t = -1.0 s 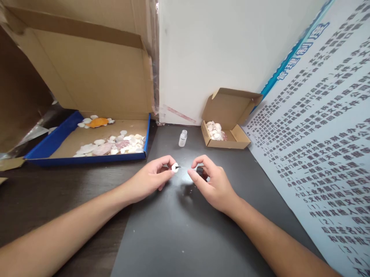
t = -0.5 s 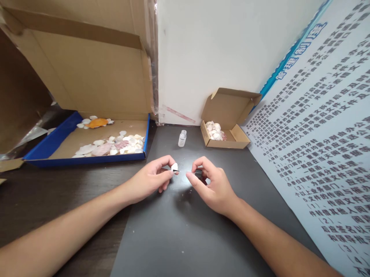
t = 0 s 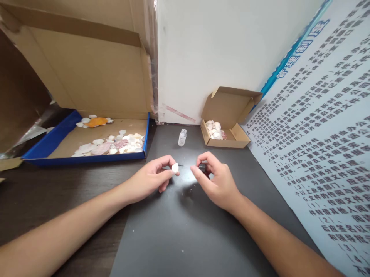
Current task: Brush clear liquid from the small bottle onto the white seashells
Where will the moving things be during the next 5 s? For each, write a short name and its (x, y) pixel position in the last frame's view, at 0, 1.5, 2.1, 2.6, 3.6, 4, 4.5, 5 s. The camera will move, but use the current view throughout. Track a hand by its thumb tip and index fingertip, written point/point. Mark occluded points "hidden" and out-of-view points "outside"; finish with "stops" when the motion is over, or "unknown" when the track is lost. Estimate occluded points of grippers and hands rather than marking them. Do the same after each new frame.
black bottle cap with brush: (199, 167) (200, 165) (201, 164) (200, 165) (197, 168) (196, 170) (192, 177) (196, 171)
right hand: (192, 170)/(198, 171) (196, 168)/(192, 171) (196, 165)/(192, 169) (194, 168)/(192, 171) (194, 168)/(193, 174) (192, 171)/(191, 176) (186, 179)/(187, 185) (192, 170)/(191, 177)

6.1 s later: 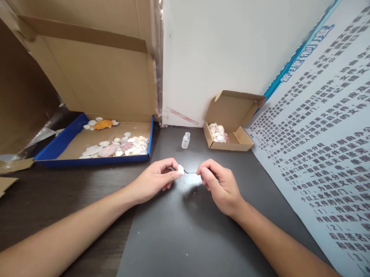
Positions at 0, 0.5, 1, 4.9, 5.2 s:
black bottle cap with brush: (198, 173) (198, 167) (201, 169) (181, 184) (179, 182)

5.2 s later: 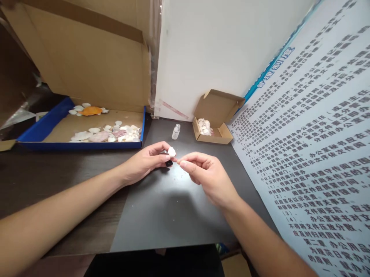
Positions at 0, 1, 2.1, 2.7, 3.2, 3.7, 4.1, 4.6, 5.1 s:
small white seashell: (172, 152) (173, 153) (164, 149) (166, 151) (166, 152) (166, 151) (165, 148) stops
black bottle cap with brush: (169, 162) (175, 162) (181, 158) (183, 156) (185, 157) (185, 154) (180, 160) (179, 160) (176, 162)
left hand: (173, 157)/(171, 155) (172, 157)/(174, 158) (166, 152)/(162, 151) (167, 155)/(163, 155) (167, 157)/(163, 156) (167, 155)/(164, 155) (164, 153)/(163, 153) stops
right hand: (179, 163)/(176, 165) (172, 168)/(174, 160) (179, 161)/(182, 162) (182, 157)/(182, 161) (184, 156)/(183, 161) (183, 156)/(184, 161) (177, 163)/(179, 163) (176, 164)/(177, 165) (174, 167)/(175, 166)

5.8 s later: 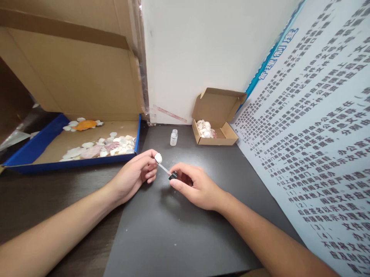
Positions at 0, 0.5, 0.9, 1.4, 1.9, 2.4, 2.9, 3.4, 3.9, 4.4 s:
black bottle cap with brush: (172, 176) (176, 175) (173, 175) (173, 176) (175, 177) (177, 173) (175, 175) (178, 173) (183, 168) (181, 167)
right hand: (171, 183)/(171, 180) (172, 180)/(178, 183) (171, 183)/(171, 178) (171, 182)/(173, 182) (173, 180)/(175, 182) (176, 175)/(180, 180) (175, 176)/(177, 180) (178, 172)/(180, 178) (182, 166)/(183, 175) (181, 165)/(184, 175)

